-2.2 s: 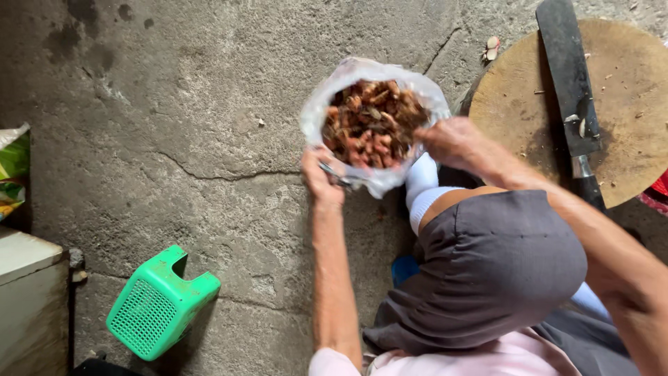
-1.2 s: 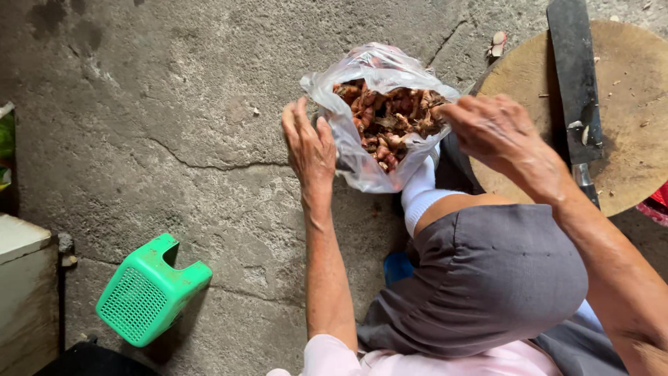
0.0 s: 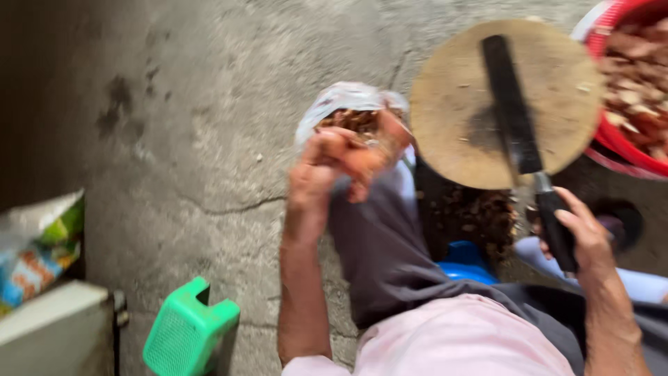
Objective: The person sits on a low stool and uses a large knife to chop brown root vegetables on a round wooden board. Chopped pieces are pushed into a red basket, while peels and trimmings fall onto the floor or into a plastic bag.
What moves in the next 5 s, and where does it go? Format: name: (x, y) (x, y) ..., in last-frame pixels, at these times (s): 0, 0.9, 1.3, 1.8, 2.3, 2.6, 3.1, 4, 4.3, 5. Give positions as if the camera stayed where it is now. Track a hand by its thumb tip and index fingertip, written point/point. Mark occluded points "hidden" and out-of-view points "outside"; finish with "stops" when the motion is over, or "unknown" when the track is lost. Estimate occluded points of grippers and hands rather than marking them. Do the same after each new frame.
large black-handled knife: (523, 146) (531, 127) (515, 128) (513, 130) (509, 129) (524, 132) (535, 123) (489, 129) (496, 113) (493, 138)
knobby reddish-brown root: (367, 155) (485, 144) (489, 146) (493, 145) (494, 145) (481, 145) (457, 139) (458, 148) (459, 148) (433, 155)
left hand: (335, 160)/(346, 138) (471, 154)/(472, 143) (478, 152)/(476, 140) (480, 152)/(480, 142) (480, 148)/(478, 138) (467, 140)/(468, 138) (443, 142)/(453, 144) (449, 143)/(458, 143) (447, 145)/(455, 140) (424, 153)/(436, 142)
right hand: (560, 212)/(554, 187) (533, 222)/(563, 192) (526, 210)/(539, 186) (525, 207)/(546, 175) (526, 207)/(548, 173) (542, 204)/(551, 177) (535, 216)/(566, 182) (502, 207)/(520, 174) (503, 211)/(525, 178) (506, 221)/(528, 188)

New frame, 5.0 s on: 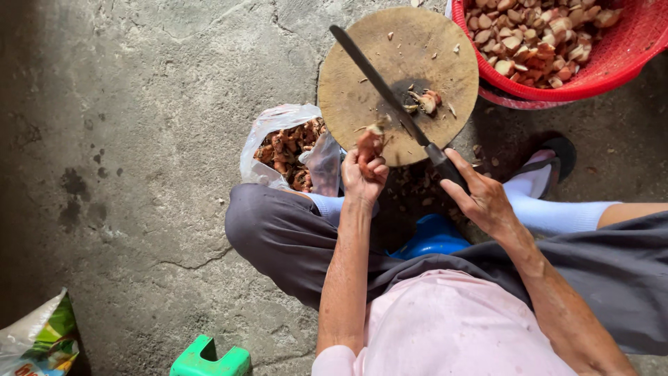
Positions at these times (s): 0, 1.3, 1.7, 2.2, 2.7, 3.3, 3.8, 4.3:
large black-handled knife: (404, 115) (387, 124) (385, 110) (385, 125) (380, 112) (392, 106) (396, 132) (387, 136)
knobby reddish-brown root: (369, 146) (381, 141) (376, 146) (378, 153) (385, 152) (392, 146) (392, 155) (394, 157)
left hand: (362, 146)/(368, 134) (378, 140)/(379, 139) (360, 137)/(368, 150) (365, 148)/(371, 144) (377, 159)/(376, 146) (378, 171)/(387, 154) (393, 177)/(400, 164) (391, 174)/(398, 167)
right hand: (445, 184)/(452, 148) (427, 180)/(427, 146) (433, 178)/(436, 142) (431, 181)/(431, 149) (431, 190)/(436, 155) (440, 181)/(445, 144) (437, 183)/(435, 154) (431, 185)/(430, 152)

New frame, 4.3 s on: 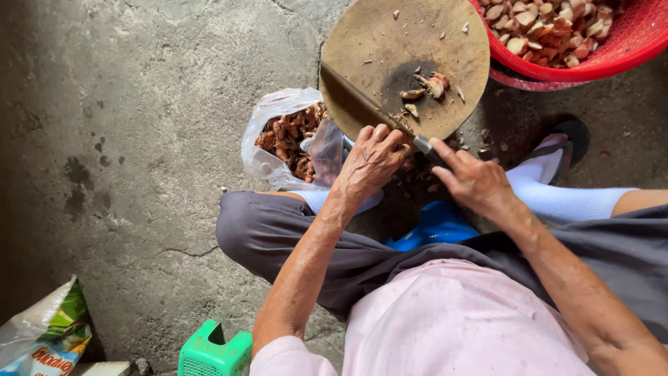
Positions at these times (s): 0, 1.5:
large black-handled knife: (391, 120) (481, 80)
knobby reddish-brown root: (399, 142) (359, 87)
left hand: (395, 160)/(402, 152) (354, 72)/(354, 72)
right hand: (437, 171)/(436, 136) (502, 153)/(515, 112)

